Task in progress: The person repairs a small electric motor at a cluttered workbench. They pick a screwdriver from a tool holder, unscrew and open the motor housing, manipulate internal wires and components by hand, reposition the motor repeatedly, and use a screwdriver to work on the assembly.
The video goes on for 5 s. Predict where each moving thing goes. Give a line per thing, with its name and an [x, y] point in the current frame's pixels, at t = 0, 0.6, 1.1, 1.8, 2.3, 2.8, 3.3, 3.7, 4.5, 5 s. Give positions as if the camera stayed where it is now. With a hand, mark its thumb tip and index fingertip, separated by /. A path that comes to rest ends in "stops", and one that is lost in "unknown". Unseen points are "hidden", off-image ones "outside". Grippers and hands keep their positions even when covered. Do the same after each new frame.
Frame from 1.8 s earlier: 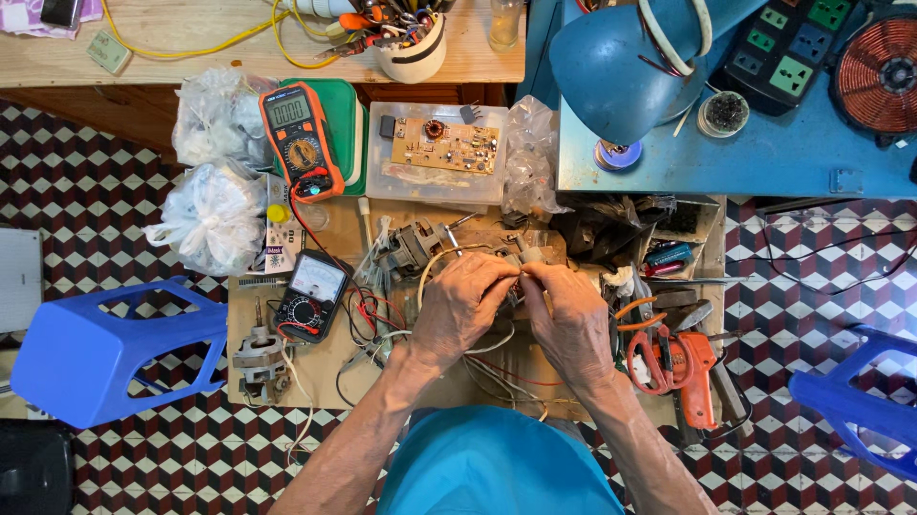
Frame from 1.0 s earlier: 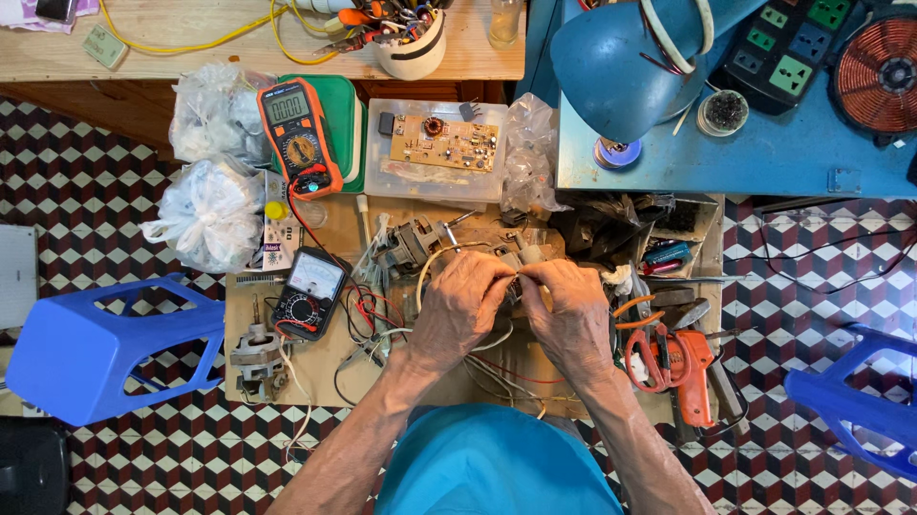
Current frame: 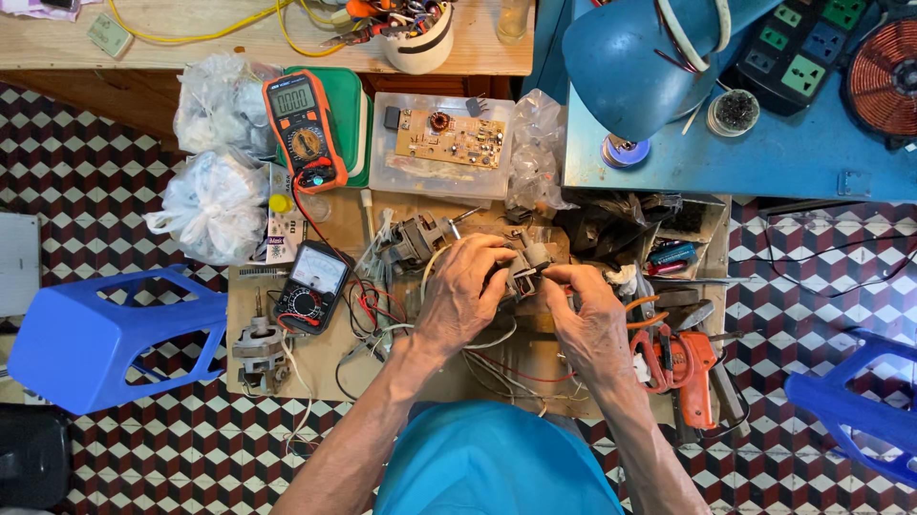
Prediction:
left hand: [499, 271]/[506, 254] [524, 283]/[524, 263] [517, 277]/[513, 264] [507, 276]/[512, 251] [507, 275]/[518, 252] [509, 286]/[517, 266] [505, 288]/[511, 267] [508, 286]/[511, 263] [514, 264]/[514, 253] [513, 261]/[511, 252]
right hand: [549, 286]/[551, 270] [533, 275]/[537, 267] [522, 271]/[529, 269] [553, 279]/[555, 263] [524, 294]/[531, 282] [527, 283]/[530, 280] [526, 278]/[529, 275] [527, 278]/[524, 277] [539, 279]/[536, 270] [526, 274]/[522, 270]

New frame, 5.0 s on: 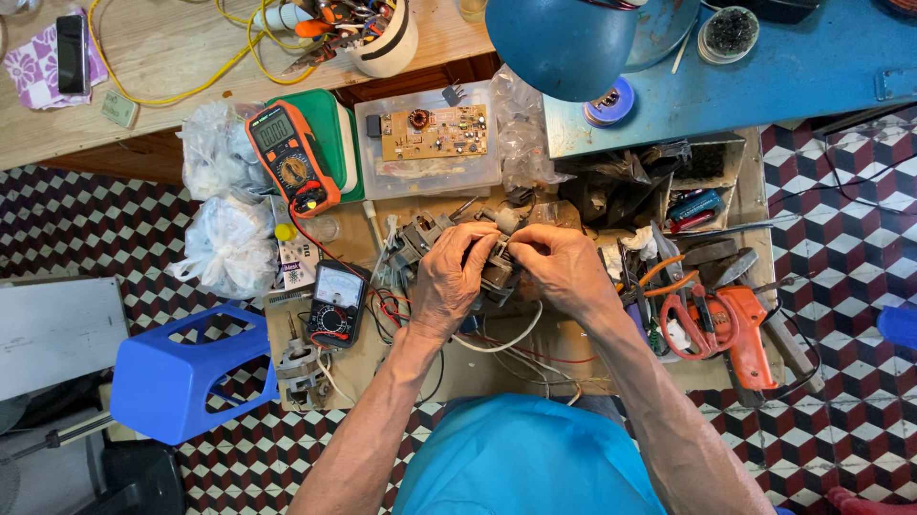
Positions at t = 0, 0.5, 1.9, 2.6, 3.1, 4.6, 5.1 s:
left hand: [492, 240]/[490, 230] [490, 235]/[488, 224] [495, 230]/[492, 221] [497, 255]/[488, 236] [494, 245]/[486, 241] [497, 250]/[494, 242] [493, 258]/[497, 249]
right hand: [515, 250]/[513, 246] [513, 250]/[512, 240] [522, 242]/[527, 261] [520, 245]/[518, 236] stops

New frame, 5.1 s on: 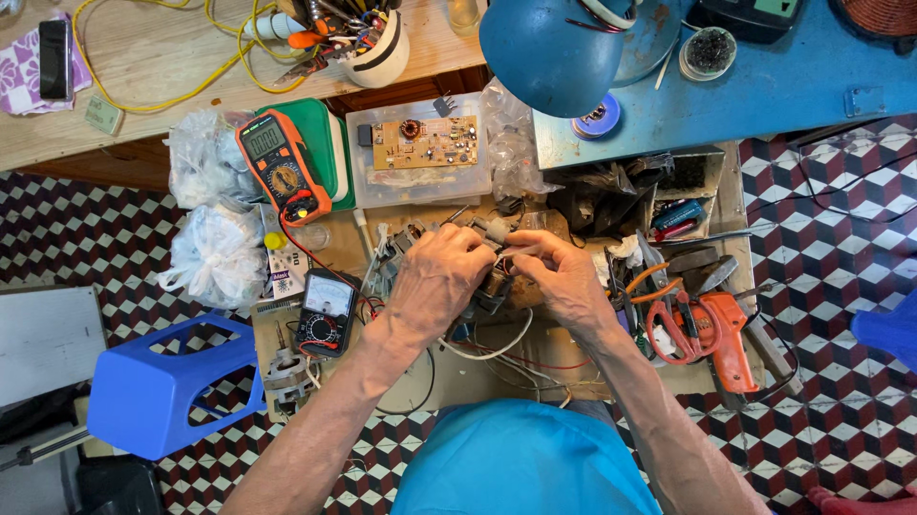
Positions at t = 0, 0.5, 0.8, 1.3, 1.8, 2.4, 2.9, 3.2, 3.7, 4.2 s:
left hand: [485, 266]/[489, 257] [475, 272]/[486, 254] [474, 269]/[487, 250] [488, 283]/[475, 239] [498, 298]/[482, 254] [497, 296]/[489, 256] [505, 279]/[497, 244] [510, 260]/[498, 249] [503, 249]/[493, 243] [469, 251]/[470, 230]
right hand: [517, 258]/[508, 244] [509, 264]/[508, 256] [507, 260]/[508, 258] [512, 262]/[510, 272] [518, 268]/[515, 274] [527, 269]/[519, 274] [530, 272]/[525, 275] [530, 272]/[523, 275] [526, 279]/[524, 282] [538, 277]/[537, 277]

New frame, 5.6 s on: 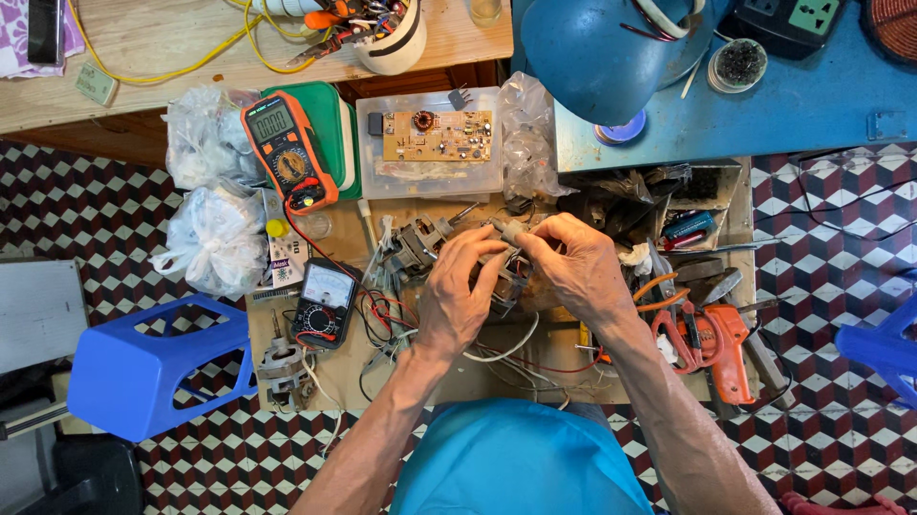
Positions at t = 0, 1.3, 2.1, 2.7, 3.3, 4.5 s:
small grey electric motor with wires: [502, 270] [491, 283] [498, 268] [492, 288] [502, 294] [512, 270]
left hand: [500, 263]/[498, 250] [502, 256]/[514, 246] [525, 307]/[486, 233] [478, 326]/[486, 253] [529, 317]/[502, 300] [526, 277]/[502, 238]
right hand: [524, 241]/[532, 244] [519, 246]/[531, 253] [518, 256]/[521, 253] [524, 297]/[526, 301] [543, 285]/[545, 293] [551, 237]/[557, 258]

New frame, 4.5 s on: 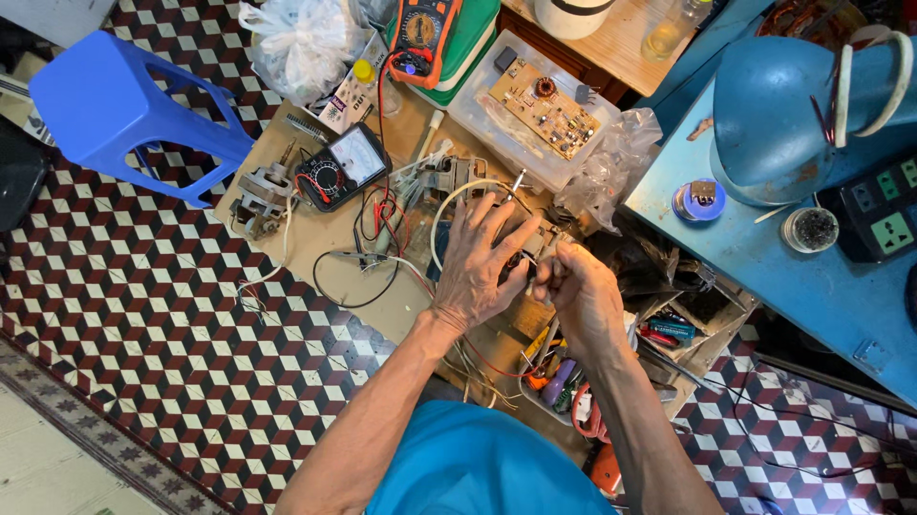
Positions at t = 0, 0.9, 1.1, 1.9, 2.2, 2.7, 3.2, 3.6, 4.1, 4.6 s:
small grey electric motor with wires: [519, 249] [520, 238] [516, 239] [509, 257] [503, 251] [503, 248] [505, 245] [523, 247] [532, 268] [535, 264]
left hand: [524, 263]/[534, 217] [527, 252]/[534, 221] [522, 255]/[534, 222] [511, 272]/[529, 226] [506, 267]/[521, 223] [504, 261]/[518, 218] [510, 267]/[531, 225] [528, 271]/[551, 226] [545, 280]/[559, 237] [546, 277]/[569, 240]
right hand: [569, 246]/[560, 266] [553, 252]/[555, 284] [554, 252]/[555, 283] [522, 271]/[525, 298] [516, 267]/[514, 290] [514, 268]/[515, 297] [541, 262]/[537, 264] [581, 262]/[568, 279] [599, 268]/[582, 276] [593, 247]/[581, 262]

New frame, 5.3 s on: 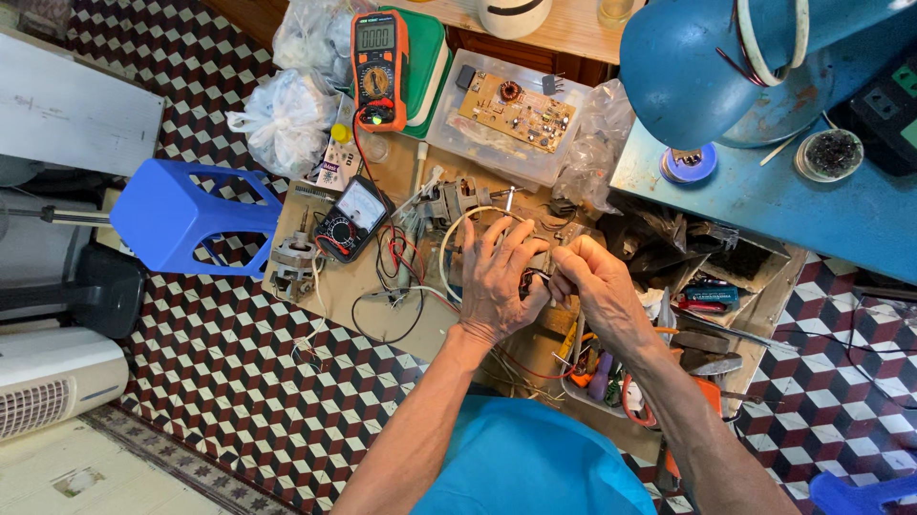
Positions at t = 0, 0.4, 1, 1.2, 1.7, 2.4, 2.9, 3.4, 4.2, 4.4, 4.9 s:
small grey electric motor with wires: [527, 259] [527, 258] [532, 267] [532, 273] [528, 269] [526, 264] [523, 293] [503, 281] [507, 259] stops
left hand: [541, 272]/[542, 239] [535, 275]/[539, 243] [537, 278]/[547, 242] [539, 281]/[549, 249] [541, 278]/[552, 243] [537, 277]/[549, 245] [518, 324]/[539, 243] [522, 314]/[493, 245] [514, 297]/[495, 226] stops
right hand: [560, 251]/[563, 274] [565, 254]/[571, 278] [573, 258]/[564, 277] [572, 257]/[563, 276] [558, 253]/[560, 274] [557, 258]/[562, 280] [640, 324]/[626, 310] [548, 298]/[547, 280] [539, 258]/[533, 260] [534, 261]/[534, 258] [543, 280]/[542, 275]

